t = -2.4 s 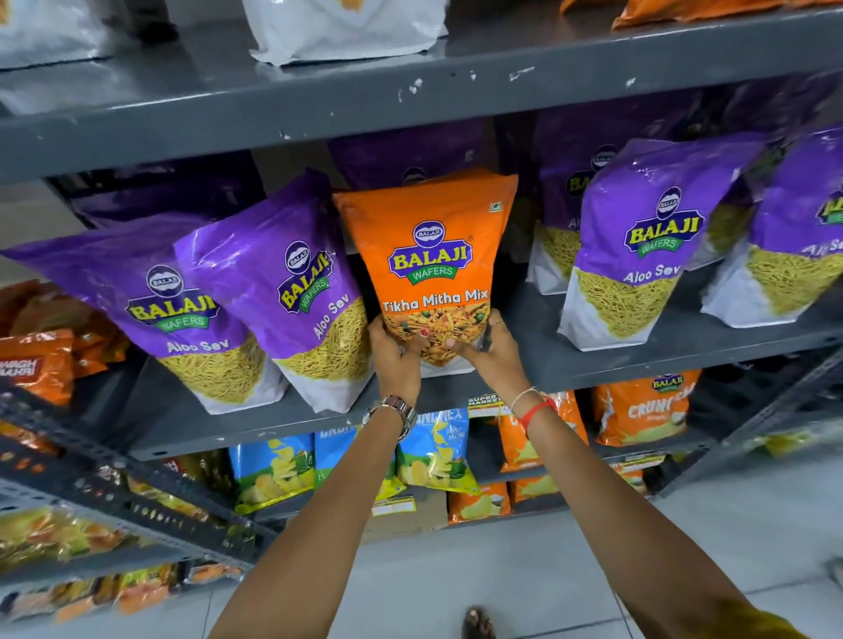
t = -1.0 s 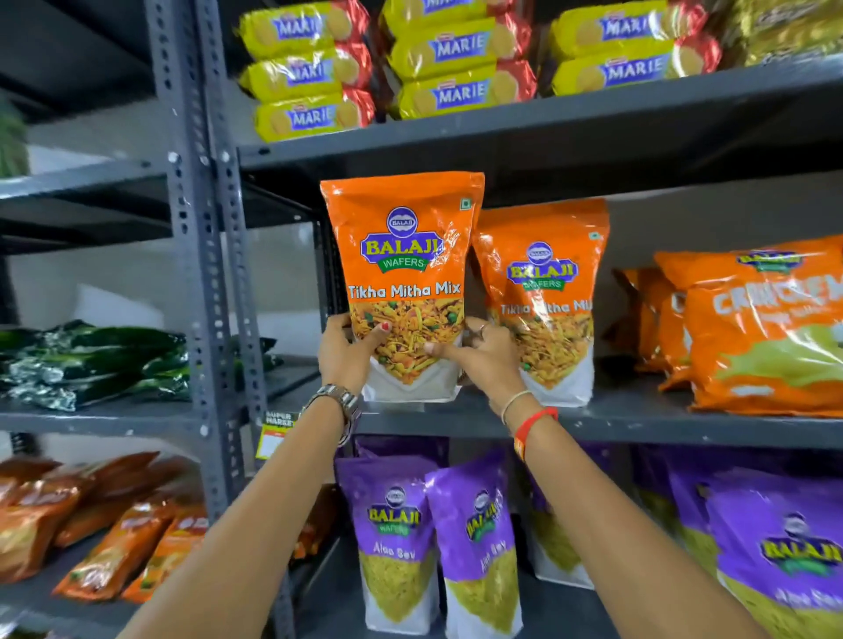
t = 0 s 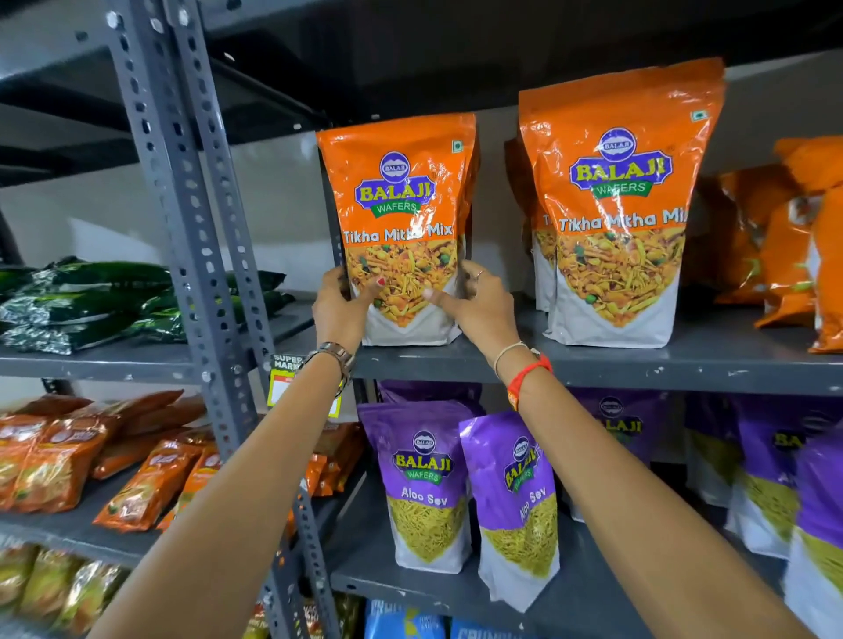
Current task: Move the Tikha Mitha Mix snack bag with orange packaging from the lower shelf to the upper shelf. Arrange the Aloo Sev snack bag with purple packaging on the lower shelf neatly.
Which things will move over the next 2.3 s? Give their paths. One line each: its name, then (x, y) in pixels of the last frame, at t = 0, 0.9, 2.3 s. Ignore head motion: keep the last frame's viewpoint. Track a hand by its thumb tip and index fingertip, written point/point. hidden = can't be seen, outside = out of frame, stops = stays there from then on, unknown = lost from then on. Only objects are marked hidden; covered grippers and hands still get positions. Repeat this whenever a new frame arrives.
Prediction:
purple Balaji Aloo Sev bag: (514, 505) (514, 487) (635, 489)
left hand: (381, 277)/(353, 270) (501, 534)/(480, 509) (598, 526)/(590, 512)
right hand: (418, 290)/(444, 270) (536, 506)/(534, 495) (652, 532)/(673, 526)

